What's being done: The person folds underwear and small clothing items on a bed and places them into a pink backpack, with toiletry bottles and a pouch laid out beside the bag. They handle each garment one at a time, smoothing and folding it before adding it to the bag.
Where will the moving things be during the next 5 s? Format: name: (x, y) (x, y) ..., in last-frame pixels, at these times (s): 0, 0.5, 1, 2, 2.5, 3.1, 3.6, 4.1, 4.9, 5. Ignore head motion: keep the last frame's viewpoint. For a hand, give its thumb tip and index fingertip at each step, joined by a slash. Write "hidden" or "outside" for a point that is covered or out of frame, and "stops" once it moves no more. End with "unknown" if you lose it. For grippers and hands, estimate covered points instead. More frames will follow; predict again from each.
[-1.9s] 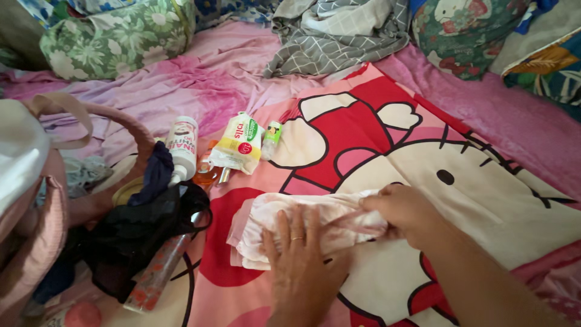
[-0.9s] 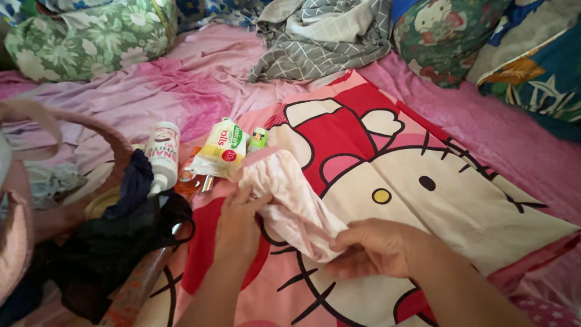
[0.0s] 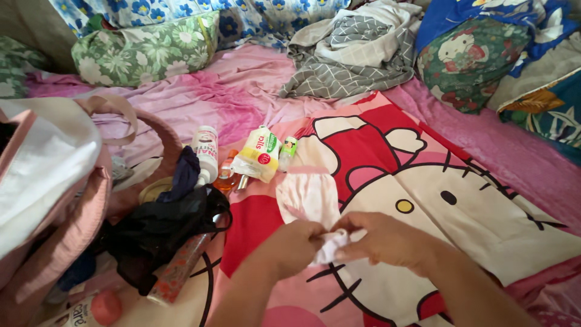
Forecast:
pale pink underwear: (310, 209) (310, 214) (309, 214) (312, 215) (308, 216) (308, 229) stops
left hand: (323, 242)/(324, 239) (307, 250)/(293, 225) (297, 245)/(304, 238) (302, 233)/(297, 230) (302, 240)/(296, 235) (297, 243)/(289, 243) (302, 239)/(286, 235) (304, 226)/(290, 223) (300, 226)/(293, 215) (301, 226)/(296, 213)
right hand: (338, 252)/(338, 238) (333, 235)/(338, 248) (329, 244)/(333, 232) (328, 233)/(338, 235) (316, 260)/(313, 242) (314, 240)/(318, 242) (316, 243)/(320, 232) (319, 247)/(314, 233) (316, 228)/(321, 204) (315, 227)/(317, 207)

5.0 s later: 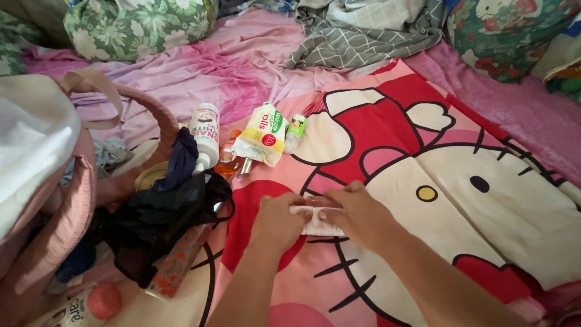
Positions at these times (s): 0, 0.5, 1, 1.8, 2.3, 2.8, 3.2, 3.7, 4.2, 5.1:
pale pink underwear: (319, 218) (317, 227) (319, 244) (307, 216) (310, 215) (314, 214) (302, 218) (299, 227) (301, 218) (315, 179)
left hand: (309, 214)/(303, 200) (308, 226)/(303, 217) (309, 217)/(291, 225) (242, 204)/(256, 190) (267, 206)/(278, 195) (276, 211)/(274, 212) (252, 195)/(251, 198) (262, 186)/(258, 175) (282, 191)/(283, 183) (289, 231)/(279, 222)
right hand: (324, 216)/(326, 193) (325, 239)/(324, 212) (324, 241)/(318, 239) (320, 194)/(294, 200) (322, 198)/(295, 205) (323, 202)/(298, 202) (319, 206)/(295, 205) (293, 220)/(279, 207) (284, 210)/(305, 207) (322, 168)/(320, 162)

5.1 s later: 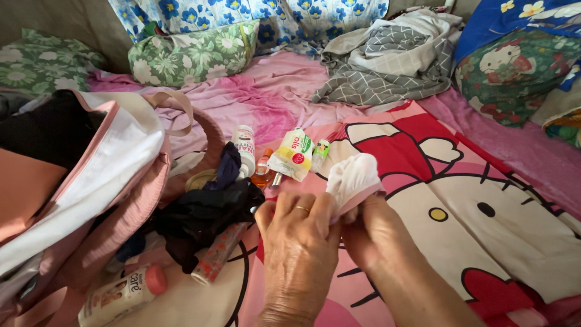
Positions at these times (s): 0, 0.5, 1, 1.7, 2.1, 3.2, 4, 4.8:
pale pink underwear: (352, 186) (354, 185) (321, 207) (321, 193) (326, 204) (317, 248) (325, 250) (304, 222)
left hand: (334, 222)/(329, 212) (351, 220)/(342, 217) (308, 182)/(315, 182) (290, 184)/(292, 172) (288, 182)/(302, 189) (286, 261)/(294, 240) (305, 267)/(299, 249) (277, 225)/(281, 209)
right hand: (355, 180)/(353, 175) (354, 184)/(343, 177) (323, 192)/(310, 197) (357, 171)/(354, 181) (358, 169)/(351, 175) (348, 271)/(335, 260) (337, 256)/(340, 227) (323, 211)/(317, 204)

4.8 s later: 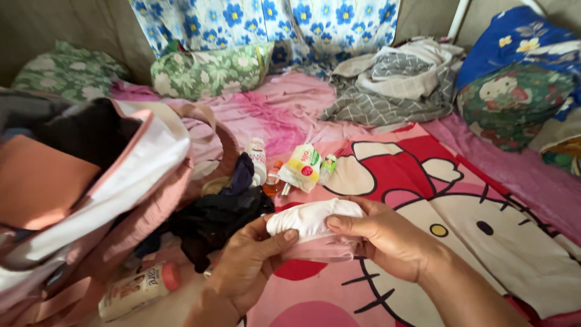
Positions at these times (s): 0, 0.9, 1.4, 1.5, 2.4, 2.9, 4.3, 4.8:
pale pink underwear: (315, 229) (112, 136) (58, 139) (80, 143) (122, 147) (140, 149) hidden hidden
black underwear: (218, 221) (218, 221) (218, 221) (218, 221) (218, 221) (218, 221) (231, 222) (264, 191)
pink and white backpack: (91, 195) (91, 195) (15, 206) (19, 202) (16, 204) (29, 202) (72, 191) (72, 191)
left hand: (290, 230)/(293, 217) (110, 148)/(137, 145) (62, 150)/(30, 143) (81, 152)/(41, 128) (148, 156)/(149, 133) (155, 171)/(155, 151) (243, 213)/(228, 196) (258, 154)/(257, 151)
right hand: (334, 219)/(326, 214) (121, 129)/(123, 137) (133, 139)/(160, 115) (153, 141)/(161, 120) (143, 137)/(139, 122) (145, 137)/(139, 123) (279, 194)/(274, 192) (271, 176)/(272, 152)

